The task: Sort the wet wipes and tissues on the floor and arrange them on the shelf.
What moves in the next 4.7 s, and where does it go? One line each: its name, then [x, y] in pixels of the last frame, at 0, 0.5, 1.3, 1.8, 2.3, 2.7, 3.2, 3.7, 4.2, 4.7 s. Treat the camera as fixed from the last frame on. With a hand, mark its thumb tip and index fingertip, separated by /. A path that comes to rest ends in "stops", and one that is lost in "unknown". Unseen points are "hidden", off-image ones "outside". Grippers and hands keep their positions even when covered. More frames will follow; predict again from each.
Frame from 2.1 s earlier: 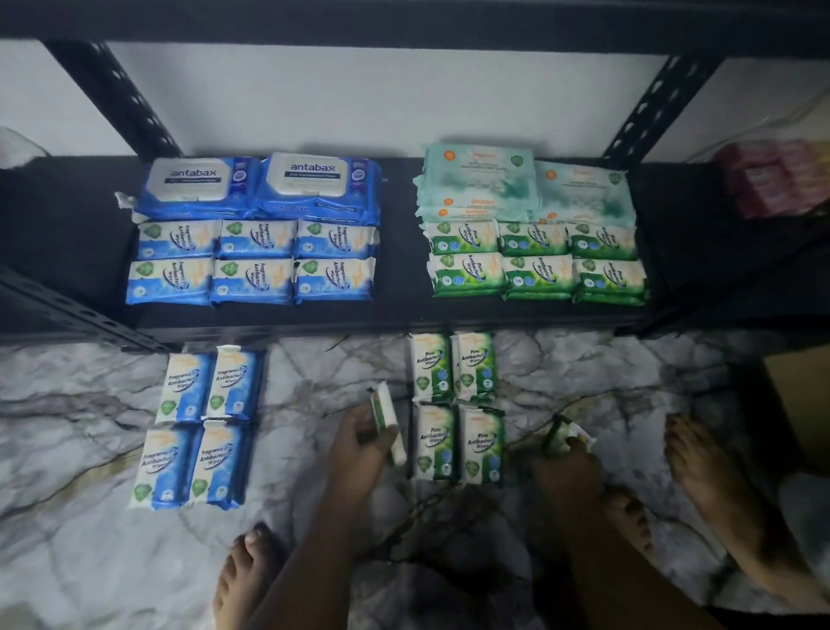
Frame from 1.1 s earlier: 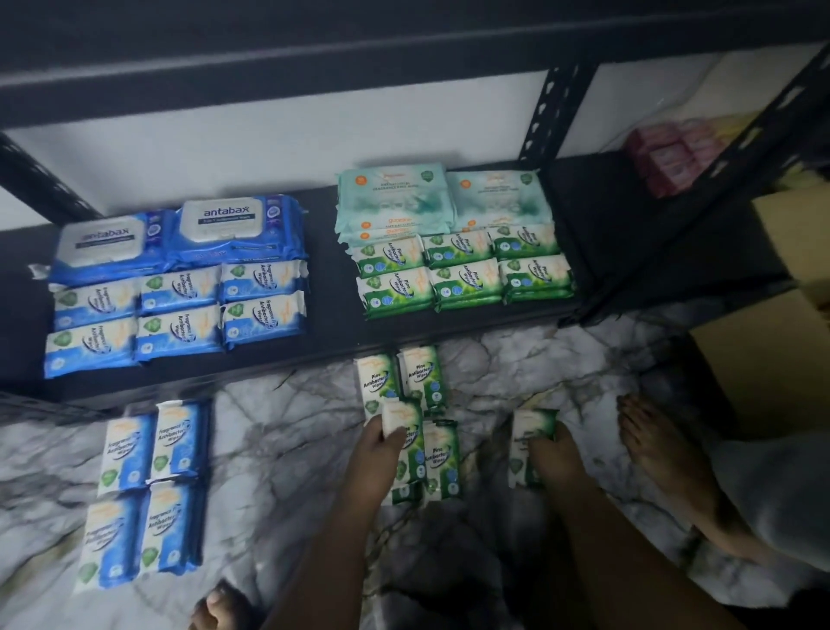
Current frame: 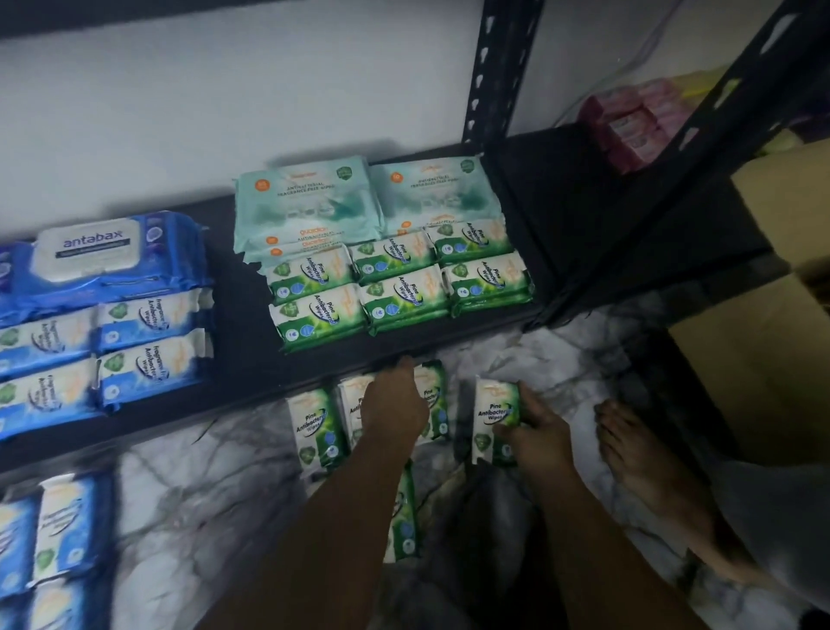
small green wipes pack: [495, 421] [486, 411] [422, 399] [412, 402] hidden hidden hidden hidden hidden hidden
tall stack of blue Antabax wipes: [110, 257] [110, 257] [110, 257] [110, 257] [110, 257] [110, 257] [110, 257] [111, 255] [138, 246] [151, 242]
left hand: [421, 398]/[409, 362] [407, 389]/[396, 374] [362, 431]/[349, 400] [294, 441]/[295, 419] [21, 570]/[68, 520] outside outside/[6, 280] [56, 271]/[44, 283] [81, 261]/[73, 278] [100, 245]/[98, 243]
right hand: [493, 430]/[512, 385] [485, 419]/[501, 377] [434, 409]/[433, 364] [409, 432]/[424, 406] [261, 518]/[257, 460] [125, 419]/[123, 385] [127, 269]/[150, 241] [133, 253]/[160, 243] [171, 245]/[202, 228] [175, 241]/[203, 202]

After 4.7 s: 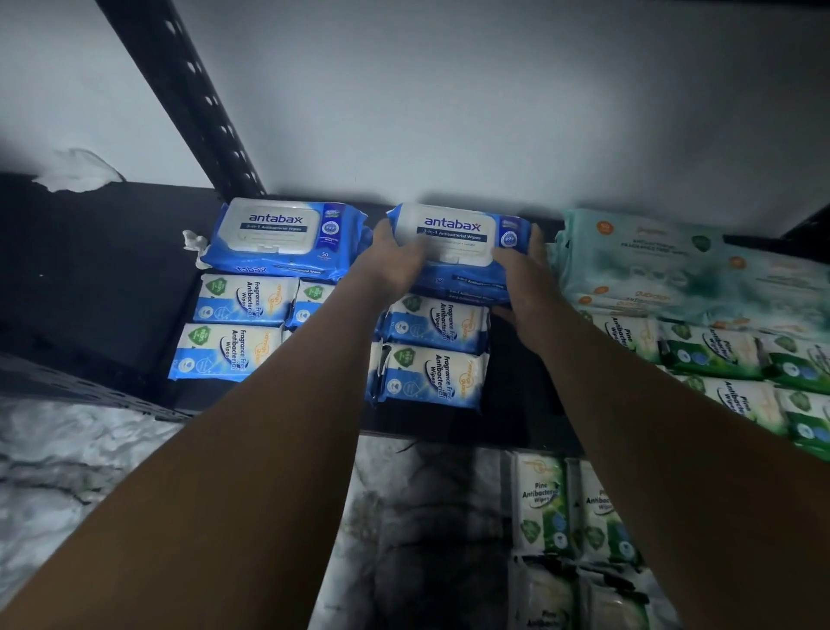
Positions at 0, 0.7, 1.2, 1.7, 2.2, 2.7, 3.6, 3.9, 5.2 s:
tall stack of blue Antabax wipes: [459, 247] [455, 304] hidden hidden hidden hidden hidden outside outside
left hand: [435, 238]/[414, 231] [406, 300]/[363, 246] unknown
right hand: [491, 256]/[521, 224] [452, 336]/[529, 265] unknown

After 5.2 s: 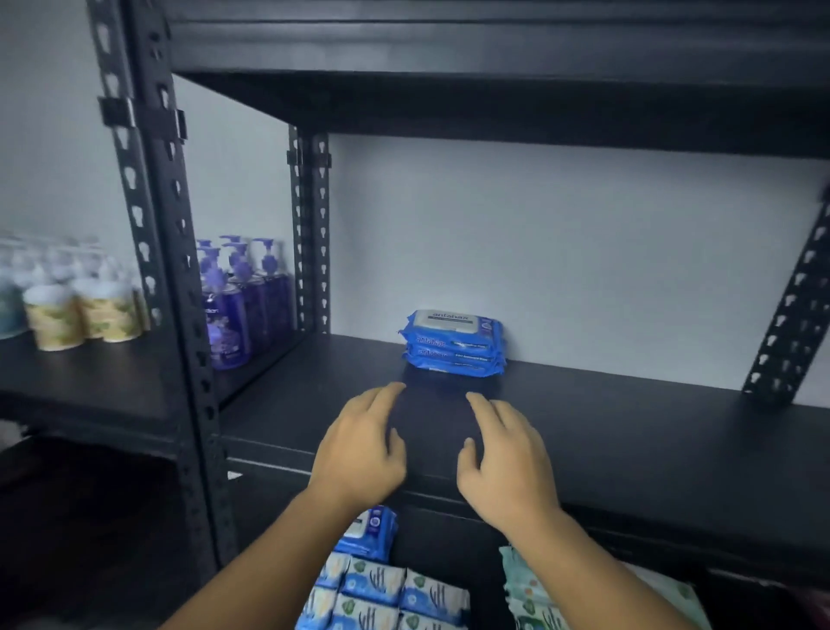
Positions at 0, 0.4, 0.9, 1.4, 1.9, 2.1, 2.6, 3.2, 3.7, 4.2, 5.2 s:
short stack of blue Antabax wipes: [368, 531] [368, 531] [368, 531] [344, 523] [348, 522] [349, 519] [343, 535] [356, 616] [405, 500] [422, 414] [402, 395]
left hand: [392, 432]/[400, 380] [282, 602]/[312, 555] [274, 571]/[288, 544] [325, 520]/[321, 511] [324, 519]/[318, 521] [328, 515]/[321, 510] [323, 530]/[316, 514] [313, 608]/[304, 573] [346, 491]/[340, 468] [385, 398]/[368, 376] [383, 453]/[395, 400]
right hand: [471, 446]/[472, 398] [455, 624]/[442, 592] [393, 594]/[388, 597] [374, 529]/[395, 509] [363, 535]/[370, 525] [360, 534]/[365, 521] [343, 546]/[362, 539] outside/[396, 598] [449, 516]/[451, 474] [447, 424]/[476, 378] [416, 430]/[407, 375]

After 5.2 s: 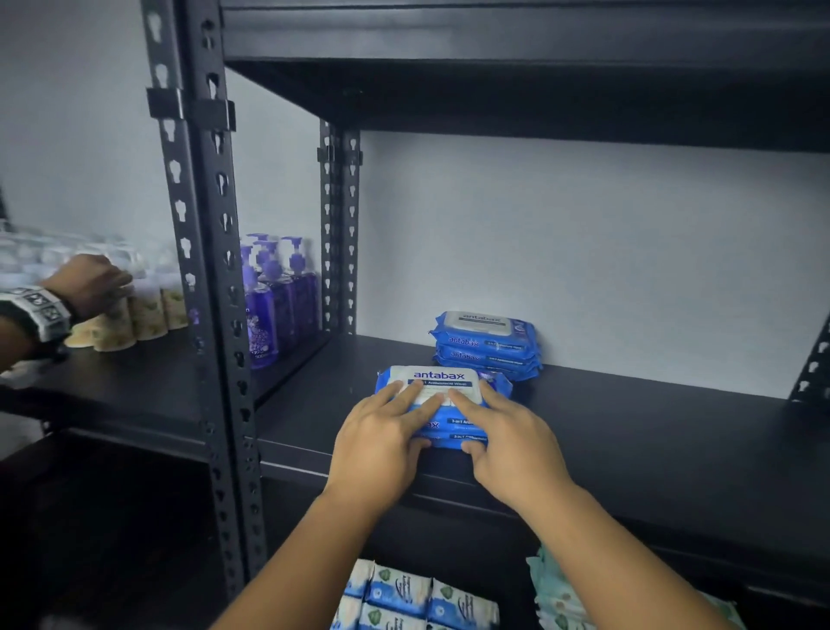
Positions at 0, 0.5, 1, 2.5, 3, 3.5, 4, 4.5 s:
short stack of blue Antabax wipes: [444, 400] [371, 365] [386, 340] [393, 336] stops
left hand: [424, 461]/[436, 406] [344, 394]/[357, 358] [366, 362]/[375, 331] [348, 390]/[365, 364] [242, 627]/[270, 607] outside outside outside
right hand: [460, 438]/[450, 380] [383, 390]/[373, 345] [407, 363]/[389, 323] [427, 384]/[411, 374] [366, 619]/[340, 609] outside outside outside

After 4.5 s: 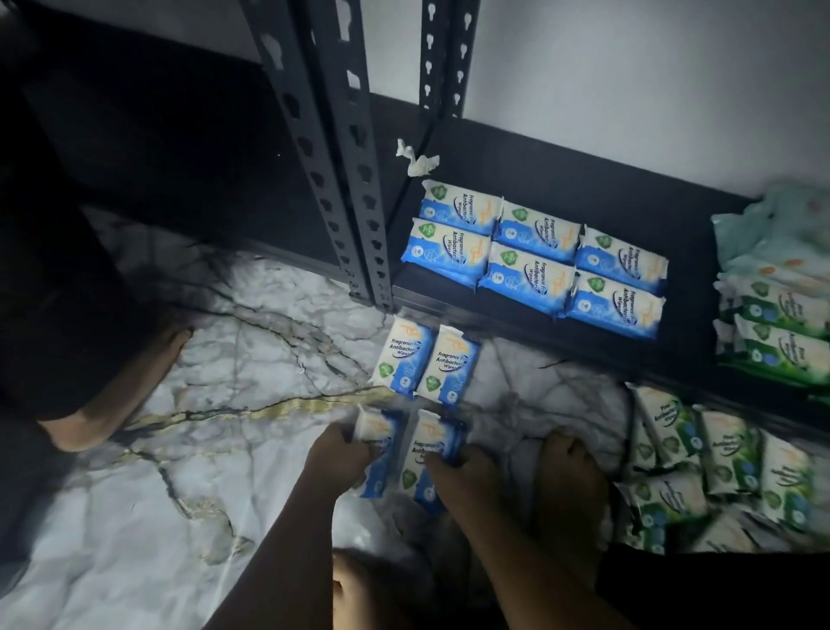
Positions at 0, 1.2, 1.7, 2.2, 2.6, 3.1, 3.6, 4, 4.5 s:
small blue-white wipes packs: [375, 449] hidden outside hidden outside outside outside outside outside
small blue-white wipes packs: [432, 457] hidden outside hidden outside outside outside outside outside

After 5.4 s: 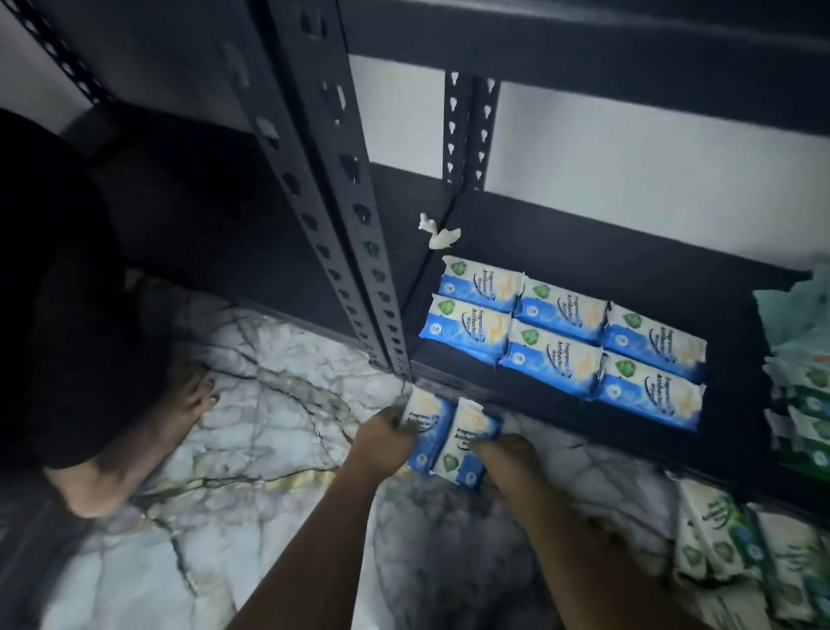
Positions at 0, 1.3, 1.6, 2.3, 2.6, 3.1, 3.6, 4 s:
left hand: [413, 425]/[415, 418] outside unknown
right hand: [464, 444]/[475, 463] outside unknown

